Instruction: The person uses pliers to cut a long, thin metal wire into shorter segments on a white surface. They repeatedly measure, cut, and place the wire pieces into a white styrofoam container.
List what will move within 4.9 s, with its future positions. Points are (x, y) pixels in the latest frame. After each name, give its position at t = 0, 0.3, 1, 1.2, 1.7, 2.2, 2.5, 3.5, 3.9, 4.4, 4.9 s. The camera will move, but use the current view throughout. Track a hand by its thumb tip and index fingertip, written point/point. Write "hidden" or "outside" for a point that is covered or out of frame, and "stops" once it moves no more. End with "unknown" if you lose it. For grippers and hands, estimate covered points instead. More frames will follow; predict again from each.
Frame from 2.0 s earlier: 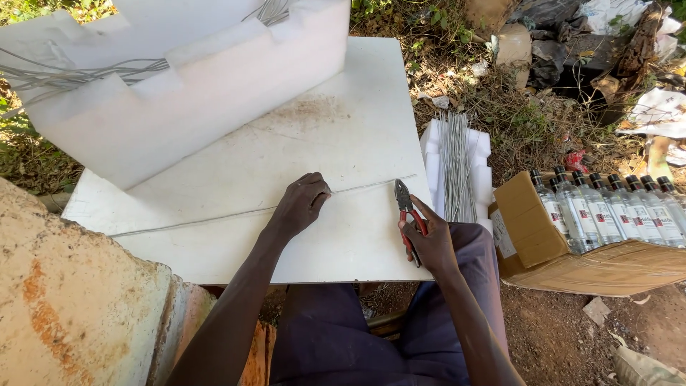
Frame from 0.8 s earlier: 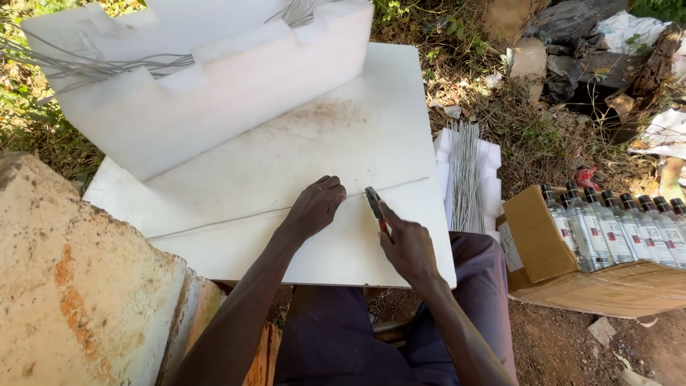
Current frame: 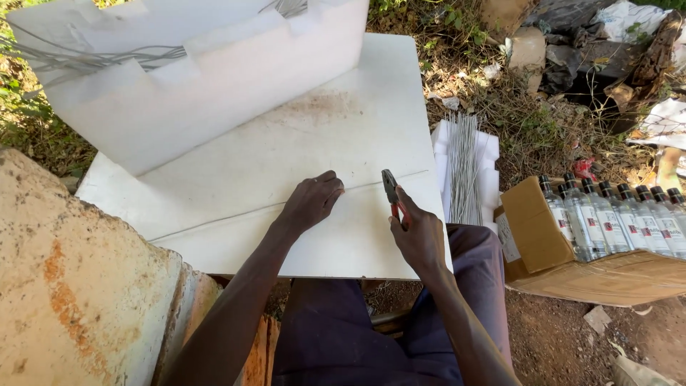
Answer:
red-handled pliers: (394, 202) (411, 214) (431, 191) (419, 198) (432, 218) (431, 219) (434, 216) (437, 179) (441, 170) (429, 184) (416, 191)
right hand: (395, 221)/(397, 189) (404, 233)/(414, 201) (429, 210)/(436, 179) (420, 213)/(414, 187) (425, 227)/(435, 204) (425, 228)/(435, 206) (425, 224)/(437, 202) (436, 198)/(441, 168) (441, 188)/(439, 157) (432, 202)/(429, 172) (418, 211)/(415, 179)

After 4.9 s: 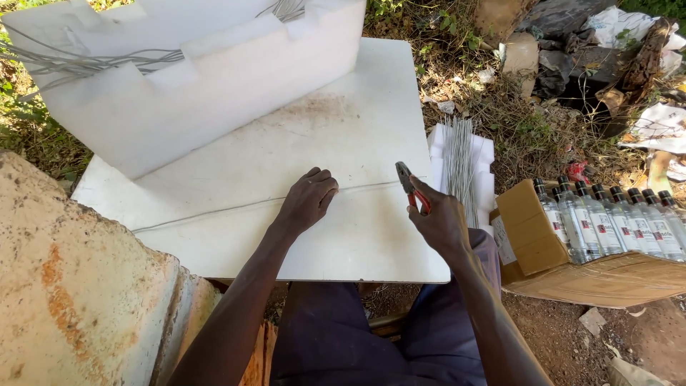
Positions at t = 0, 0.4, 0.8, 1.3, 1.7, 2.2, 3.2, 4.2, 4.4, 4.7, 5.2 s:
red-handled pliers: (412, 192) (398, 213) (396, 217) (423, 221) stops
long thin metal wire: (273, 198) (273, 202) (271, 202) (325, 157) (476, 201) (481, 213) (464, 191) (458, 191) (457, 192) (456, 191) (466, 197)
left hand: (333, 190)/(331, 197) (334, 192)/(332, 192) (297, 196)/(300, 196) (366, 165)/(371, 169) (436, 187)/(442, 181) (465, 169)/(475, 172) (455, 137)/(464, 146) (445, 141)/(453, 154) (442, 142)/(450, 152) (444, 144)/(455, 152) (460, 160)/(467, 164)
right hand: (414, 212)/(411, 180) (394, 236)/(394, 201) (390, 227)/(401, 209) (430, 184)/(422, 174) (476, 245)/(459, 245) (492, 242)/(466, 245) (483, 248)/(464, 236) (477, 248)/(454, 241) (479, 248)/(458, 236) (474, 249)/(454, 238) (479, 249)/(461, 228)

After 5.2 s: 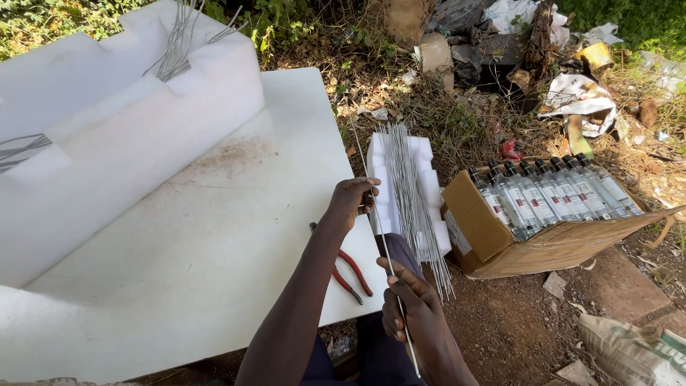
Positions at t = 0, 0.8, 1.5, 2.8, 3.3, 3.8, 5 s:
long thin metal wire: (379, 222) (375, 232) (404, 230) (415, 240) (413, 240) (410, 245) (405, 216)
left hand: (373, 182)/(380, 184) (361, 182)/(369, 185) (329, 148)/(337, 152) (378, 171)/(395, 191) (375, 171)/(389, 199) (370, 174)/(384, 196) (341, 159)/(347, 157)
right hand: (390, 280)/(374, 259) (391, 303)/(392, 317) (477, 314)/(488, 332) (425, 253)/(418, 239) (425, 260)/(411, 239) (413, 257)/(404, 240) (465, 294)/(454, 291)

